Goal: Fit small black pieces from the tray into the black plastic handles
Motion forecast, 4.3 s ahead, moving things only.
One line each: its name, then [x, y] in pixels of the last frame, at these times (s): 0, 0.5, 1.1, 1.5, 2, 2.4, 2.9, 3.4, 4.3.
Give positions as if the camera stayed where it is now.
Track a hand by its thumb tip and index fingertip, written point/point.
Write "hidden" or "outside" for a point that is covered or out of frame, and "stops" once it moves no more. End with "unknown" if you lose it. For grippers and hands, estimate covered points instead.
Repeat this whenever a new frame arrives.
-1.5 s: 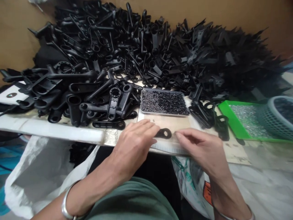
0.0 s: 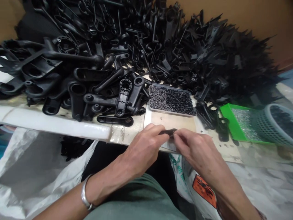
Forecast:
black plastic handle with ring end: [165, 133] [165, 131] [174, 134] [176, 132] [219, 116] [215, 115] hidden hidden hidden
left hand: [161, 137]/[168, 142] [159, 137]/[170, 142] [159, 141]/[180, 142] [157, 141]/[183, 138] [159, 133]/[176, 125] [145, 127]/[155, 123] [137, 114]/[142, 109] [129, 97]/[130, 99] [155, 129]/[157, 132]
right hand: [175, 135]/[179, 145] [173, 134]/[177, 144] [192, 139]/[181, 128] [190, 136]/[182, 125] [233, 108]/[221, 102] [222, 108]/[215, 102] [192, 112]/[185, 110] [188, 119]/[181, 119] [184, 127]/[175, 119]

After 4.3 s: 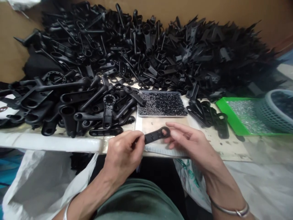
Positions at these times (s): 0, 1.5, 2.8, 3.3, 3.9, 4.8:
black plastic handle with ring end: [155, 136] [151, 134] [153, 139] [156, 140] [153, 136] [161, 138]
left hand: [141, 137]/[144, 140] [138, 133]/[143, 136] [142, 136]/[145, 138] [145, 137]/[147, 140] [140, 134]/[143, 138] [140, 102]/[144, 108]
right hand: [171, 131]/[165, 123] [182, 131]/[178, 126] [163, 134]/[160, 130] [164, 134]/[158, 132] [174, 129]/[170, 125] [178, 105]/[172, 105]

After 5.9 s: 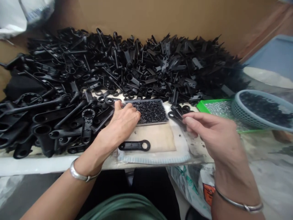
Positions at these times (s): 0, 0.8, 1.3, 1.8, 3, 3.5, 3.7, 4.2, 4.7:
left hand: [132, 116]/[134, 124] [149, 140]/[144, 134] [144, 143]/[140, 138] [146, 144]/[141, 139] [145, 146]/[142, 145] [142, 145]/[145, 145] [143, 146]/[146, 146] [144, 148]/[148, 146] [128, 151]/[134, 140]
right hand: [185, 119]/[183, 117] [158, 138]/[156, 132] [150, 147]/[151, 142] [150, 149]/[153, 142] [147, 148]/[148, 144] [148, 151]/[144, 149] [147, 149]/[144, 145] [148, 147]/[148, 145] [153, 147]/[153, 147]

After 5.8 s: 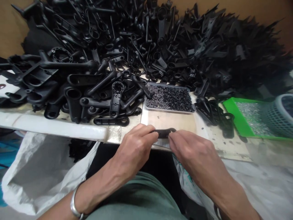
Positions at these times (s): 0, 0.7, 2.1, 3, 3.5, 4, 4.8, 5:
black plastic handle with ring end: [161, 133] [161, 133] [161, 131] [165, 133] [163, 134] [163, 133] [163, 132] [166, 126]
left hand: [153, 137]/[159, 140] [154, 138]/[168, 136] [156, 137]/[166, 136] [152, 138]/[165, 132] [150, 137]/[165, 129] [151, 137]/[164, 131] [157, 136]/[164, 132] [160, 135]/[167, 129]
right hand: [176, 143]/[173, 148] [173, 133]/[173, 144] [177, 136]/[175, 144] [174, 137]/[171, 142] [172, 137]/[171, 141] [172, 135]/[171, 144] [170, 135]/[167, 136] [173, 133]/[170, 133]

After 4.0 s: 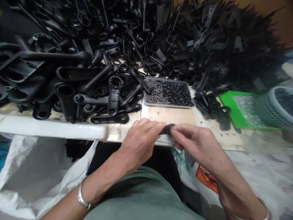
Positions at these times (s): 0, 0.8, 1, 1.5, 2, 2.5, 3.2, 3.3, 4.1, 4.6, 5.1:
black plastic handle with ring end: [164, 130] [164, 128] [168, 122] [164, 118] [157, 119] [150, 120] [150, 120] [150, 120] [151, 119] [160, 127] [159, 128]
left hand: [152, 133]/[166, 127] [159, 132]/[165, 128] [162, 131]/[169, 126] [155, 128]/[166, 122] [164, 128]/[164, 130] [177, 129]/[176, 134] [177, 133]/[177, 140] [178, 134]/[178, 140] [157, 130]/[159, 121] [155, 132]/[163, 128] [154, 132]/[162, 129]
right hand: [173, 131]/[173, 140] [172, 131]/[168, 131] [175, 128]/[171, 129] [180, 127]/[175, 127] [181, 130]/[178, 130] [187, 134]/[184, 131] [183, 136]/[181, 135] [183, 136]/[181, 135] [181, 132]/[180, 132] [177, 133]/[173, 134] [168, 132]/[165, 133]

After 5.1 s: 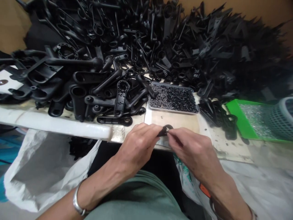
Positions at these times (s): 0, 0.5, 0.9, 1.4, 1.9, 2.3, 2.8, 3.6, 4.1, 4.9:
black plastic handle with ring end: [162, 131] [161, 131] [161, 131] [160, 129] [159, 129] [163, 129] [167, 131] [242, 119] [226, 117] hidden
left hand: [157, 135]/[165, 133] [159, 135]/[163, 133] [157, 135]/[163, 134] [156, 135]/[162, 134] [151, 137]/[163, 138] [151, 136]/[170, 133] [151, 139]/[174, 136] [152, 133]/[165, 125] [144, 126]/[149, 126] [174, 124]/[181, 122]
right hand: [171, 136]/[168, 138] [170, 135]/[165, 135] [170, 132]/[173, 142] [173, 135]/[173, 142] [168, 129]/[173, 136] [180, 133]/[174, 125] [183, 134]/[176, 123] [253, 111]/[243, 103] [222, 113]/[217, 109] [173, 118]/[172, 126]

